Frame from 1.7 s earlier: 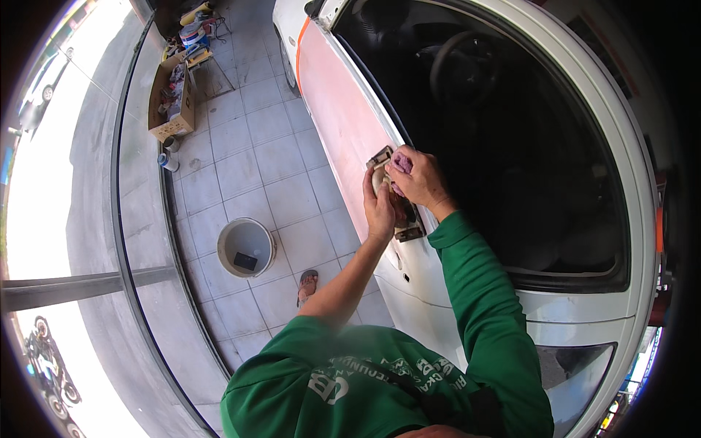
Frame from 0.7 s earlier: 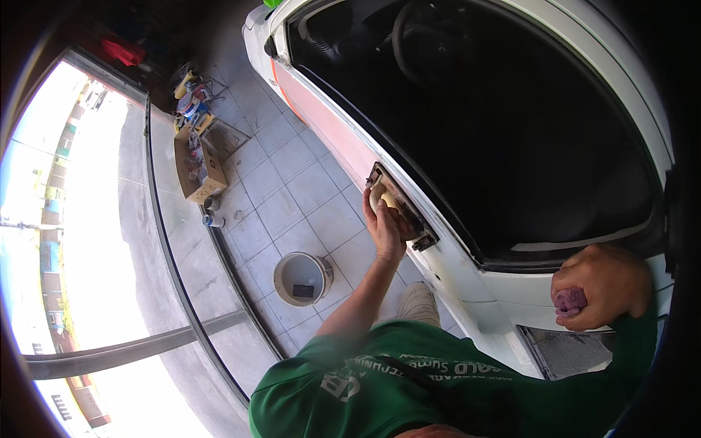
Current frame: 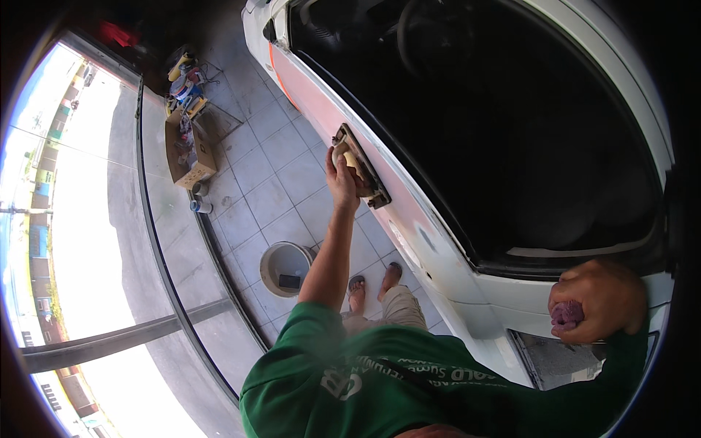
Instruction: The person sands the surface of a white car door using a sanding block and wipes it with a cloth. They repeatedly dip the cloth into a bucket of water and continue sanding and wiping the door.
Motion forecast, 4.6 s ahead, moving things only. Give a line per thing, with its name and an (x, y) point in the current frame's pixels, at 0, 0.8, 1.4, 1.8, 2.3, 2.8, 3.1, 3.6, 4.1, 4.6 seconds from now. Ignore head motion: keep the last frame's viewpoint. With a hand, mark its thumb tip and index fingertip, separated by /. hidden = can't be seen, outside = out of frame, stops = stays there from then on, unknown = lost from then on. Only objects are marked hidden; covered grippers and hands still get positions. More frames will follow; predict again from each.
sanding block with cream handle: (360, 168) (409, 223) (389, 213) (398, 217) (400, 215) (378, 180) (342, 138) (313, 113) (313, 105) (314, 103)
pink cloth: (566, 315) (578, 306) (575, 311) (566, 314) (557, 318) (553, 264) (391, 157) (357, 93) (370, 92) (365, 85)
left hand: (340, 156)/(335, 148) (389, 211)/(378, 199) (370, 205)/(367, 196) (374, 216)/(373, 201) (376, 206)/(368, 193) (356, 170)/(351, 161) (323, 128)/(320, 122) (295, 104)/(296, 102) (293, 98)/(294, 97) (296, 95)/(297, 95)
right hand: (559, 339)/(559, 314) (566, 334)/(568, 310) (562, 338)/(566, 315) (555, 335)/(555, 314) (551, 340)/(552, 315) (544, 279)/(544, 265) (381, 156)/(380, 155) (343, 97)/(355, 93) (359, 93)/(367, 92) (353, 90)/(362, 90)

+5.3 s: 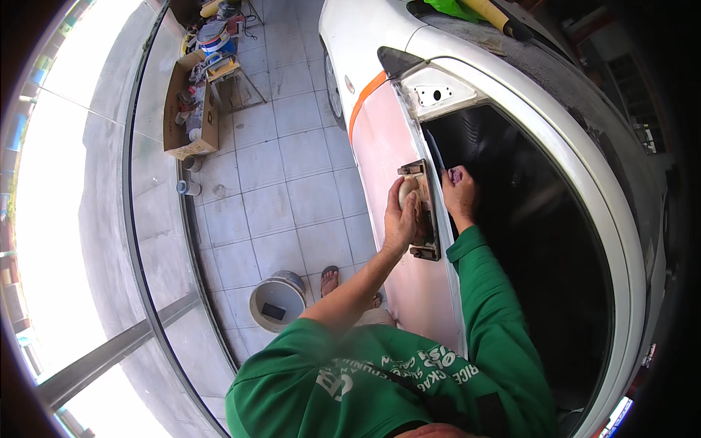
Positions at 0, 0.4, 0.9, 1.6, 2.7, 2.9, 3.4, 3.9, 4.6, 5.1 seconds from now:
sanding block with cream handle: (419, 210) (413, 183) (414, 187) (365, 126) (399, 166) (404, 185) (406, 204) (410, 207) (367, 121) (365, 129)
pink cloth: (455, 176) (450, 174) (453, 173) (451, 170) (455, 176) (455, 177) (453, 176) (450, 176) (441, 166) (449, 167)
left hand: (408, 190)/(398, 175) (401, 163)/(394, 152) (399, 164)/(390, 149) (351, 102)/(349, 102) (387, 148)/(381, 140) (393, 167)/(387, 159) (396, 188)/(390, 177) (397, 193)/(393, 180) (355, 101)/(351, 97) (351, 108)/(349, 107)
right hand: (443, 168)/(450, 174) (440, 168)/(448, 172) (443, 168)/(449, 172) (440, 165)/(447, 169) (445, 172)/(451, 175) (445, 173)/(451, 175) (442, 171)/(449, 174) (440, 171)/(447, 174) (430, 162)/(437, 166) (437, 164)/(444, 166)

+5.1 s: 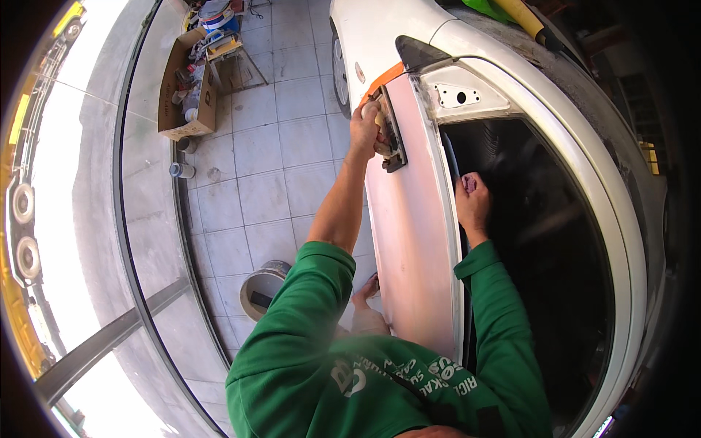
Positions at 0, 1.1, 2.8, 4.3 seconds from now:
sanding block with cream handle: (387, 130) (383, 130) (421, 362) (248, 394)
pink cloth: (469, 184) (466, 181) (491, 296) (265, 387)
left hand: (375, 107)/(372, 105) (372, 112)/(370, 108) (417, 350)/(414, 333) (274, 392)/(261, 385)
right hand: (457, 179)/(464, 182) (454, 176)/(461, 180) (480, 291)/(483, 292) outside

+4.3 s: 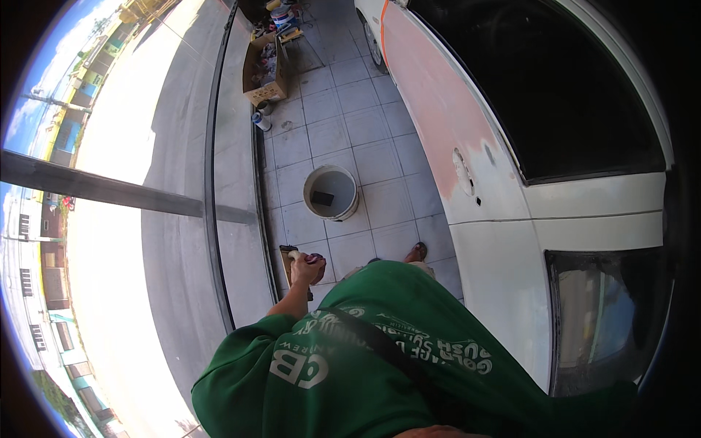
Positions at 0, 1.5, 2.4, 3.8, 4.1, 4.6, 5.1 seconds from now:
sanding block with cream handle: (292, 268) (259, 211) (241, 147) (321, 155) (298, 190) (252, 191) (283, 161)
pink cloth: (314, 260) (274, 210) (252, 154) (290, 154) (287, 168) (327, 183) (328, 176)
left hand: (323, 262)/(310, 260) (282, 213)/(271, 207) (255, 151)/(254, 148) (296, 152)/(322, 159) (282, 162)/(294, 166) (321, 179)/(332, 190) (327, 173)/(330, 182)
right hand: outside/(507, 433) (341, 195)/(326, 201) (236, 155)/(235, 150) (313, 159)/(318, 160) (293, 186)/(301, 185) (251, 184)/(252, 187) (276, 153)/(278, 156)

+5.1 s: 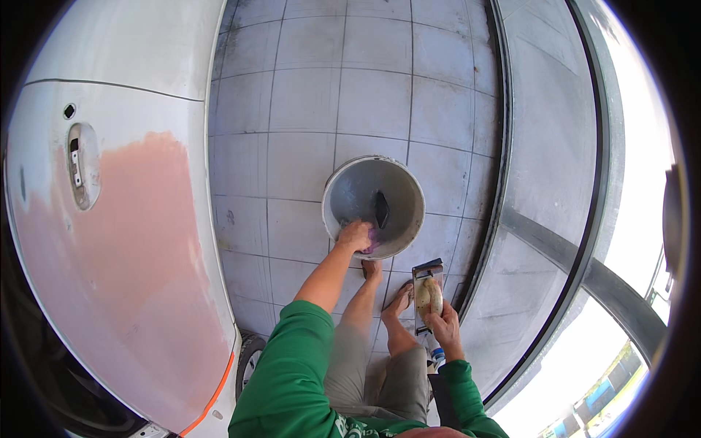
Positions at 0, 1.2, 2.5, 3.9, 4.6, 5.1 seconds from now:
sanding block with cream handle: (428, 296) (397, 399) (373, 417) (295, 437) (219, 428) (157, 393)
pink cloth: (370, 238) (57, 229) outside outside outside hidden
left hand: (369, 242)/(372, 228) (56, 238)/(49, 215) outside outside outside unknown
right hand: (432, 315)/(431, 308) (402, 399)/(403, 400) (380, 416)/(379, 414) outside (208, 427)/(211, 421) (154, 397)/(148, 385)

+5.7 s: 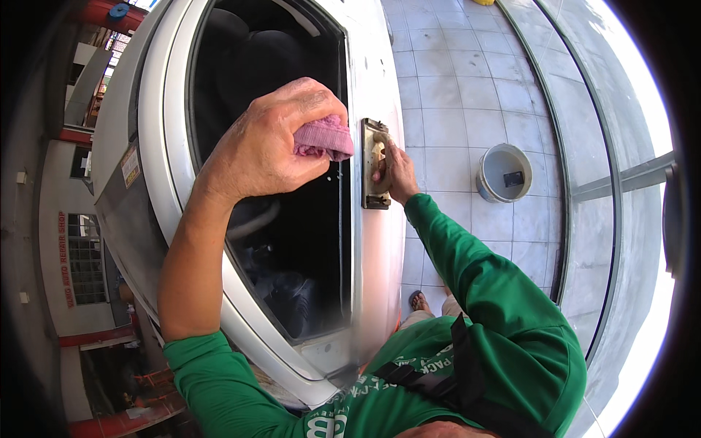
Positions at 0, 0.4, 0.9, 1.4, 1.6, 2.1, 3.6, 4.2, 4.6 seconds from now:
sanding block with cream handle: (376, 164) (371, 182) (373, 154) (376, 115) (363, 151) (365, 170) (381, 166) (390, 146) (389, 139)
pink cloth: (324, 139) (323, 154) (316, 140) (316, 143) (318, 153) (316, 148) (319, 100) (333, 90) (325, 103)
left hand: (317, 148)/(338, 120) (318, 160)/(342, 129) (315, 160)/(340, 124) (317, 170)/(341, 128) (319, 173)/(343, 134) (317, 168)/(340, 131) (306, 106)/(311, 84) (318, 106)/(320, 91) (308, 113)/(313, 92)
right hand: (393, 137)/(382, 150) (384, 151)/(378, 165) (386, 130)/(379, 145) (385, 95)/(382, 112) (376, 124)/(370, 143) (377, 139)/(373, 154) (394, 137)/(385, 151) (395, 102)/(390, 116) (390, 86)/(382, 100)

